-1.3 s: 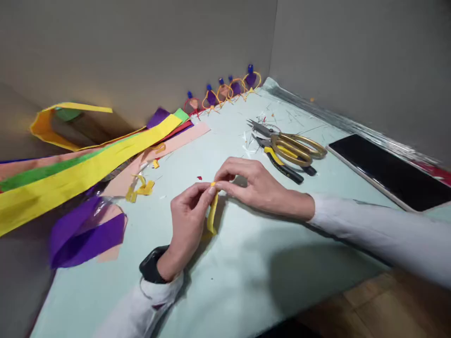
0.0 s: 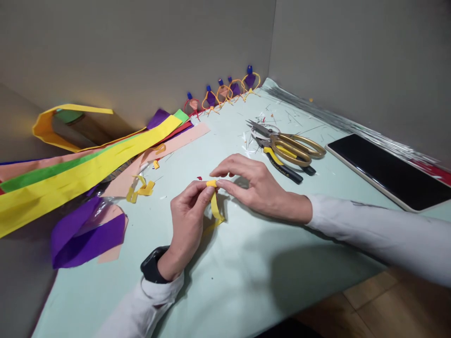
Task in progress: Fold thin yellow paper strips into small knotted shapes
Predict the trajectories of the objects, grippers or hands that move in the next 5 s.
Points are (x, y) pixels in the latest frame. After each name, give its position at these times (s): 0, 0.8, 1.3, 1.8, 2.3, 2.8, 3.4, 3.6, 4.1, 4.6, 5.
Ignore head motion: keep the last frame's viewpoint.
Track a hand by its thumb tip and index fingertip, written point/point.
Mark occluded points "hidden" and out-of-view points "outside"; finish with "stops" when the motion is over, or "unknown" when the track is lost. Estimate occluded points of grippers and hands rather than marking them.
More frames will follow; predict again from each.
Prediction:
left hand: (214, 187)/(218, 189) (220, 189)/(224, 197) (217, 187)/(221, 192) (223, 193)/(221, 195) (223, 194)/(217, 196) (223, 191)/(222, 194) (220, 192)/(221, 191) (223, 192)/(219, 199) stops
right hand: (218, 183)/(213, 183) (218, 185)/(219, 187) (220, 188)/(209, 184) (219, 196)/(213, 192) (219, 195)/(215, 193) (218, 197)/(216, 195) (217, 200)/(208, 192) (218, 198)/(211, 194) (220, 197)/(219, 198) (218, 196)/(212, 190) (218, 195)/(213, 190)

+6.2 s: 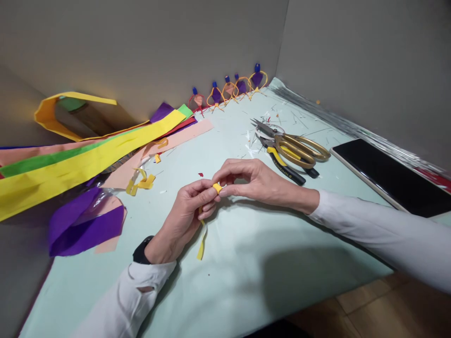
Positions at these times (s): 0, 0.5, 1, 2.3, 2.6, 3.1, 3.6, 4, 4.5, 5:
thin yellow paper strip: (217, 188) (221, 190) (204, 235) (209, 227) (216, 185) (219, 184) (221, 191) (218, 186) (219, 185) hidden
right hand: (220, 193)/(214, 187) (223, 191)/(218, 188) (224, 191)/(215, 189) (226, 191)/(223, 195) (218, 192)/(211, 184) (219, 189)/(215, 184) (223, 191)/(221, 193) (220, 190)/(213, 187) (220, 189)/(215, 185) (223, 188)/(222, 189)

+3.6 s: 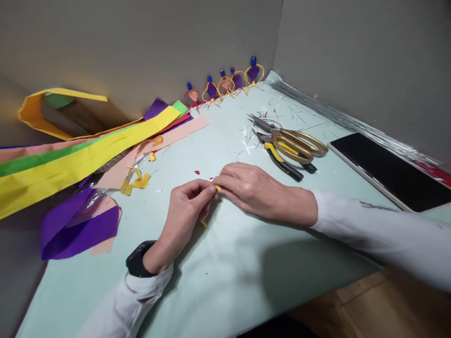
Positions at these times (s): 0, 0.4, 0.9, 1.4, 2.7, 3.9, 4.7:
right hand: (219, 189)/(218, 191) (215, 188)/(208, 185) (216, 187)/(211, 183) (219, 186)/(218, 187) (221, 184)/(217, 186) (220, 186)/(219, 186) (219, 189)/(215, 188)

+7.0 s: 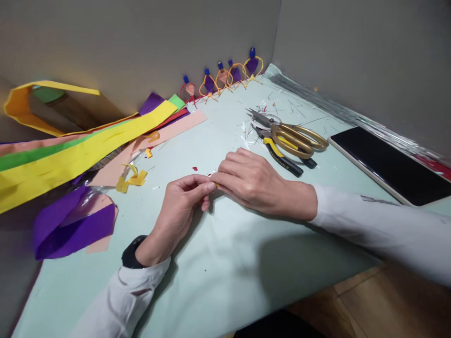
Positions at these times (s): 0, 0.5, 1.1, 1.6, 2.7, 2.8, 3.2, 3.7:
left hand: (221, 184)/(216, 187) (215, 182)/(212, 187) (219, 182)/(214, 184) (219, 183)/(216, 186) (220, 185)/(217, 184) (220, 185)/(217, 185) (215, 183)/(217, 184) (211, 180)/(215, 186)
right hand: (216, 182)/(215, 182) (213, 186)/(206, 180) (220, 178)/(217, 181) (217, 184)/(212, 183) (218, 182)/(215, 181) (217, 183)/(214, 181) (212, 186)/(209, 181) (213, 186)/(208, 180)

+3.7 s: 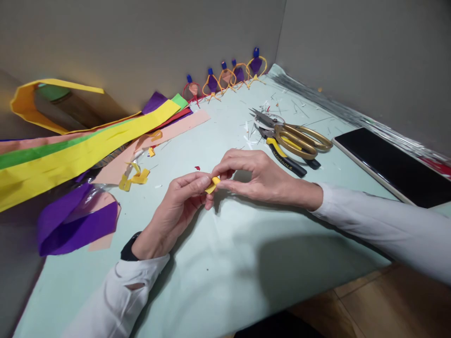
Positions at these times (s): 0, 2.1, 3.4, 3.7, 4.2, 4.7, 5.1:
thin yellow paper strip: (214, 184) (152, 200) (191, 193) (189, 188) (185, 185) (180, 182) (182, 182)
left hand: (214, 179)/(218, 185) (152, 192)/(156, 194) (199, 192)/(200, 196) (192, 186)/(192, 193) (192, 187)/(194, 196) (182, 185)/(188, 189) (185, 187)/(191, 187)
right hand: (217, 185)/(211, 179) (197, 226)/(155, 226) (193, 187)/(184, 196) (188, 182)/(184, 184) (186, 183)/(183, 186) (186, 182)/(179, 182) (185, 182)/(179, 183)

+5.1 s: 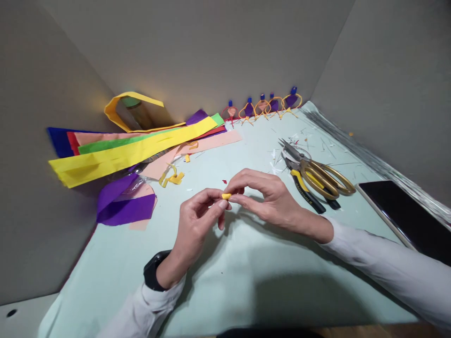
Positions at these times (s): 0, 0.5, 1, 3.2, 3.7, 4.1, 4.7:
thin yellow paper strip: (226, 196) (224, 197) (224, 198) hidden hidden hidden (199, 203)

